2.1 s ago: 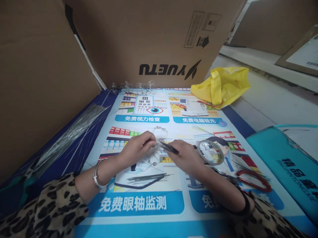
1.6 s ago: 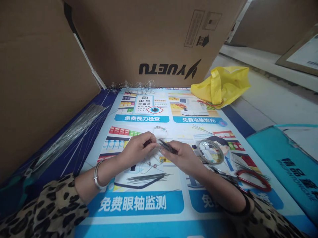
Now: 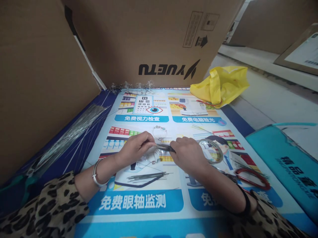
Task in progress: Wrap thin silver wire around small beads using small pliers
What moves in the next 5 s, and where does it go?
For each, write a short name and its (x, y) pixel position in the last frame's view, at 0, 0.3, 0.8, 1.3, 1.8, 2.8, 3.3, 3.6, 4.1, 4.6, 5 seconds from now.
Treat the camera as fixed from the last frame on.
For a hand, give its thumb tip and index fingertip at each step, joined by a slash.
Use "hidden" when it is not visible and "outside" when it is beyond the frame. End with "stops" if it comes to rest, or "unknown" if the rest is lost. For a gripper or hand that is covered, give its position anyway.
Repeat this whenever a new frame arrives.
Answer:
small needle-nose pliers: (169, 149) (169, 149) (169, 149) (169, 150) (172, 147) (171, 148) (174, 144) (171, 146) (174, 143) (175, 142) (173, 150)
beaded silver wire bracelet with loose ends: (152, 155) (152, 155) (152, 155) (153, 155) (154, 154) (157, 157) (157, 157) (157, 157) (158, 155) stops
left hand: (154, 143)/(153, 144) (155, 144)/(154, 145) (155, 146)/(155, 146) (155, 144)/(154, 145) (156, 143)/(154, 142) (160, 145)/(158, 149) (157, 143)/(157, 146) (159, 145)/(158, 148) (158, 145)/(158, 146) (159, 148)/(160, 150) (159, 147)/(160, 152)
right hand: (172, 150)/(174, 150) (173, 150)/(173, 151) (173, 151)/(173, 153) (171, 152)/(174, 153) (163, 148)/(169, 154) (163, 151)/(169, 154) (166, 146)/(167, 150) (165, 148)/(169, 153) (166, 145)/(167, 148) (167, 144)/(168, 148) (164, 154)/(161, 155)

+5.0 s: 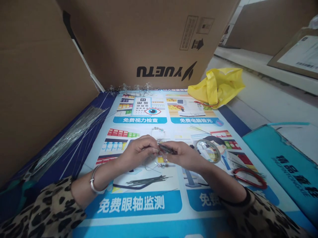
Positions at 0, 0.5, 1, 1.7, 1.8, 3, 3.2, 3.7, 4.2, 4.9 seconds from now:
small needle-nose pliers: (170, 151) (170, 147) (173, 146) (176, 143) (176, 143) (171, 147) stops
right hand: (162, 155)/(159, 156) (162, 153)/(162, 153) (166, 159)/(160, 154) (164, 146)/(165, 151) (164, 146)/(165, 151) (162, 153)/(162, 153) (162, 154)/(163, 155) (161, 153)/(165, 155) (162, 153)/(165, 156) (162, 152)/(167, 156)

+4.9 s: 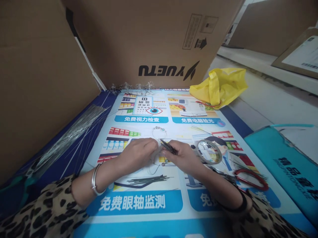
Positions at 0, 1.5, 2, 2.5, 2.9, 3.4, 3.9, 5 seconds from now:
small needle-nose pliers: (171, 149) (180, 138) (174, 144) (170, 147) (169, 149) (168, 150) (168, 148) (168, 148)
beaded silver wire bracelet with loose ends: (156, 161) (154, 149) (152, 147) (151, 152) (151, 154) (151, 154) (152, 152) (155, 156)
left hand: (153, 149)/(154, 153) (150, 137)/(150, 140) (150, 138)/(150, 141) (153, 145)/(153, 146) (152, 147)/(155, 147) (153, 147)/(155, 148) (155, 144)/(153, 140) (158, 145)/(154, 148)
right hand: (163, 151)/(169, 155) (172, 140)/(171, 146) (169, 145)/(172, 146) (167, 151)/(175, 147) (166, 152)/(175, 149) (163, 155)/(171, 152) (163, 150)/(171, 152) (165, 149)/(173, 153)

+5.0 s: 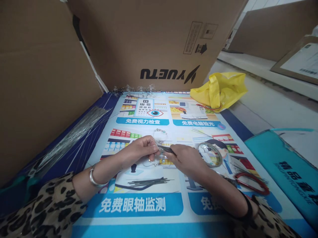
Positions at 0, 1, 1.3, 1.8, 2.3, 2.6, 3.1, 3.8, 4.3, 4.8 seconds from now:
left hand: (159, 148)/(155, 150) (158, 151)/(157, 157) (158, 152)/(157, 158) (159, 150)/(156, 153) (161, 151)/(157, 153) (160, 150)/(157, 152) (158, 150)/(156, 153) (161, 156)/(157, 157) (160, 152)/(156, 155) (157, 153)/(155, 155)

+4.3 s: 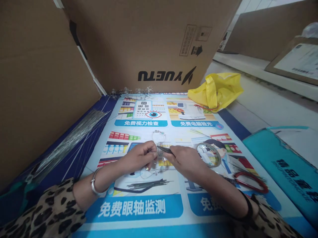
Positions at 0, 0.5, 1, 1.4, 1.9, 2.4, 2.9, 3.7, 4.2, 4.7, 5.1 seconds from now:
small needle-nose pliers: (169, 151) (168, 151) (168, 151) (168, 150) (167, 155) (165, 164) (166, 156) (164, 159) (161, 166) (163, 159) (163, 163)
beaded silver wire bracelet with loose ends: (154, 164) (153, 166) (152, 167) (150, 166) (148, 167) (139, 172) (137, 171) (135, 171) (137, 172) (144, 166) (139, 170)
left hand: (158, 154)/(155, 156) (155, 155)/(153, 156) (156, 157)/(158, 155) (157, 155)/(158, 156) (156, 159)/(155, 161) (150, 167)/(153, 169) (147, 165)/(150, 167) (145, 168)/(149, 169) (143, 168)/(150, 169) (150, 160)/(153, 163) (148, 165)/(151, 170)
right hand: (164, 153)/(172, 156) (163, 152)/(171, 158) (163, 152)/(171, 158) (163, 151)/(170, 156) (162, 158)/(170, 160) (162, 171)/(169, 166) (162, 160)/(164, 157) (161, 164)/(159, 157) (157, 170)/(161, 166) (158, 162)/(165, 164) (158, 168)/(165, 165)

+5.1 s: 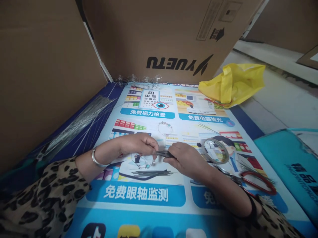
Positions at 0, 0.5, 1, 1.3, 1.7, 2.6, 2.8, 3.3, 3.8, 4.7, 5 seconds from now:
beaded silver wire bracelet with loose ends: (144, 159) (141, 163) (141, 162) (141, 161) (141, 161) (143, 160) (144, 159) (146, 160) (146, 159) (151, 155) (154, 155)
left hand: (154, 154)/(156, 159) (152, 158)/(154, 165) (151, 157)/(153, 163) (150, 156)/(154, 161) (151, 156)/(153, 161) (153, 155)/(153, 160) (153, 154)/(154, 159) (154, 154)/(155, 158) (155, 152)/(155, 157) (157, 150)/(157, 151) (160, 146)/(159, 149)
right hand: (163, 159)/(170, 157) (164, 163)/(170, 158) (167, 158)/(172, 157) (165, 161)/(171, 158) (164, 163)/(170, 160) (167, 159)/(171, 159) (165, 160)/(171, 159) (165, 159)/(172, 158) (173, 156)/(173, 159) (169, 155)/(175, 156) (169, 154)/(175, 156)

